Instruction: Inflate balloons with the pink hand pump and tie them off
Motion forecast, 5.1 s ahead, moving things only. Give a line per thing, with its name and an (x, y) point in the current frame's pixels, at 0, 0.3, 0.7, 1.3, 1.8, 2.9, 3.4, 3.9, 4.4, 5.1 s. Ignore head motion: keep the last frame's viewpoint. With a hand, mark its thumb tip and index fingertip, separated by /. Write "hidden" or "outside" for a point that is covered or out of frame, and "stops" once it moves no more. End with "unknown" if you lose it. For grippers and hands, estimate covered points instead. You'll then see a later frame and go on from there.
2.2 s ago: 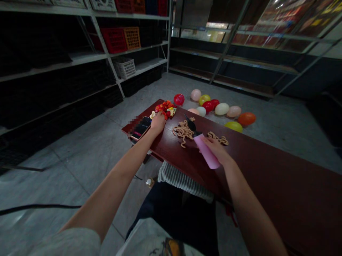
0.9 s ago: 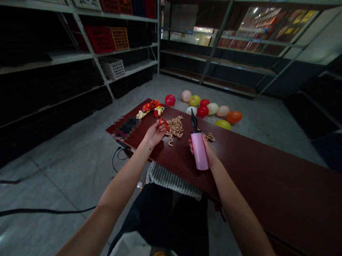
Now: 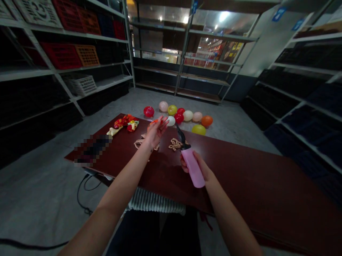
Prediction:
pink hand pump: (192, 166) (191, 166) (190, 167) (191, 167) (190, 167) (192, 167) (190, 168) (190, 169) (186, 170) (178, 164)
orange balloon: (158, 122) (165, 124) (163, 126) (165, 130) (168, 130) (171, 130) (171, 130) (169, 131) (164, 132) (156, 131)
left hand: (160, 119)/(162, 116) (167, 123)/(170, 121) (168, 123)/(170, 127) (171, 127)/(174, 126) (167, 127)/(171, 130) (175, 131)/(179, 132) (178, 132)/(182, 134) (176, 132)/(182, 133) (171, 125)/(177, 131) (164, 124)/(166, 133)
right hand: (192, 150)/(182, 157) (188, 151)/(180, 160) (186, 151)/(178, 161) (188, 149)/(177, 160) (185, 149)/(175, 160) (188, 148)/(177, 158) (187, 148)/(177, 158) (186, 150)/(177, 160) (182, 153)/(173, 162) (175, 166)/(171, 158)

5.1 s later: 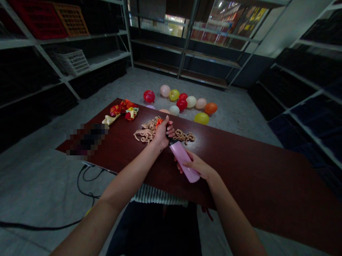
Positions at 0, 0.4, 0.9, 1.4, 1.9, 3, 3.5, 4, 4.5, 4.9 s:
pink hand pump: (184, 161) (180, 159) (179, 145) (186, 144) (187, 144) (184, 144) (181, 143) (177, 146) (181, 144) (185, 142)
orange balloon: (159, 122) (147, 116) (104, 95) (128, 104) (141, 113) (127, 103) (138, 114) (113, 112) (106, 104) (141, 103)
left hand: (169, 113)/(171, 124) (153, 106)/(155, 119) (123, 90)/(128, 104) (146, 100)/(150, 115) (155, 107)/(165, 119) (145, 98)/(151, 113) (157, 111)/(161, 121) (134, 107)/(137, 117) (126, 96)/(131, 108) (158, 99)/(164, 115)
right hand: (181, 164)/(176, 153) (175, 163)/(174, 151) (182, 151)/(182, 138) (187, 150)/(189, 139) (187, 149)/(191, 138) (182, 149)/(186, 138) (180, 149)/(184, 138) (179, 151)/(181, 140) (181, 150)/(185, 140) (183, 147)/(188, 137)

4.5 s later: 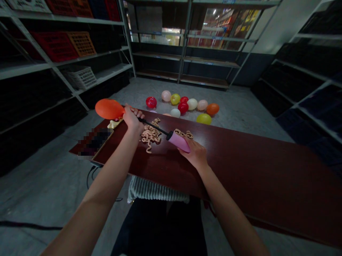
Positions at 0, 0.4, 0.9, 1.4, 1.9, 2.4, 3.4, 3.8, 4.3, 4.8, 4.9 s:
orange balloon: (110, 109) (139, 106) (135, 112) (103, 109) (118, 98) (145, 107) (99, 99) (131, 95) (139, 106) (108, 109) (97, 107)
left hand: (126, 101)/(132, 111) (154, 102)/(160, 115) (149, 107)/(155, 118) (119, 102)/(127, 112) (133, 95)/(141, 107) (160, 105)/(166, 119) (119, 96)/(126, 107) (148, 95)/(155, 109) (156, 103)/(162, 117) (127, 104)/(134, 116) (119, 103)/(126, 115)

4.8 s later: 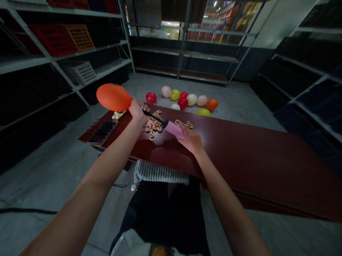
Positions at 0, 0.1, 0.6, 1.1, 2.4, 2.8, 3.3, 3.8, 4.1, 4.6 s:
pink hand pump: (175, 130) (174, 131) (179, 133) (183, 131) (175, 131) (182, 129) (180, 131) (174, 133) (178, 130) (185, 128)
orange balloon: (114, 97) (104, 96) (97, 92) (134, 99) (97, 92) (111, 88) (136, 109) (104, 101) (91, 84) (136, 90)
left hand: (131, 94)/(137, 105) (123, 93)/(130, 104) (121, 91)/(128, 101) (153, 98)/(159, 111) (119, 87)/(126, 100) (133, 85)/(139, 98) (156, 108)/(160, 117) (128, 96)/(133, 106) (119, 82)/(128, 94) (157, 91)/(166, 105)
right hand: (178, 136)/(179, 126) (178, 136)/(178, 127) (182, 138)/(184, 128) (185, 137)/(188, 129) (178, 138)/(180, 131) (184, 136)/(186, 128) (182, 137)/(185, 129) (177, 140)/(180, 131) (178, 137)/(181, 129) (183, 135)/(188, 127)

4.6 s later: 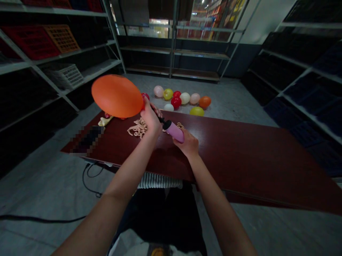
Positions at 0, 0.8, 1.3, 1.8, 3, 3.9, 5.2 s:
pink hand pump: (175, 132) (164, 137) (174, 130) (169, 132) (174, 129) (165, 135) (168, 132)
orange balloon: (118, 96) (66, 101) (100, 76) hidden (117, 83) (86, 106) (112, 104)
left hand: (141, 95)/(152, 109) (103, 99)/(108, 108) (131, 83)/(136, 95) unknown
right hand: (174, 138)/(179, 129) (166, 144)/(169, 134) (173, 137)/(177, 127) (170, 139)/(174, 129) (173, 136)/(178, 126) (168, 142)/(170, 131) (169, 139)/(173, 130)

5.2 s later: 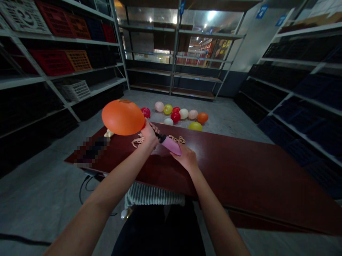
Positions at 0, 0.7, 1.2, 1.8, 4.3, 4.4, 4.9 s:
pink hand pump: (172, 145) (172, 145) (176, 143) (170, 148) (178, 142) (176, 143) (167, 149)
orange balloon: (123, 117) (97, 102) (131, 110) hidden hidden (129, 106) (90, 119)
left hand: (148, 115)/(150, 125) (125, 105)/(126, 113) (154, 115)/(156, 124) unknown

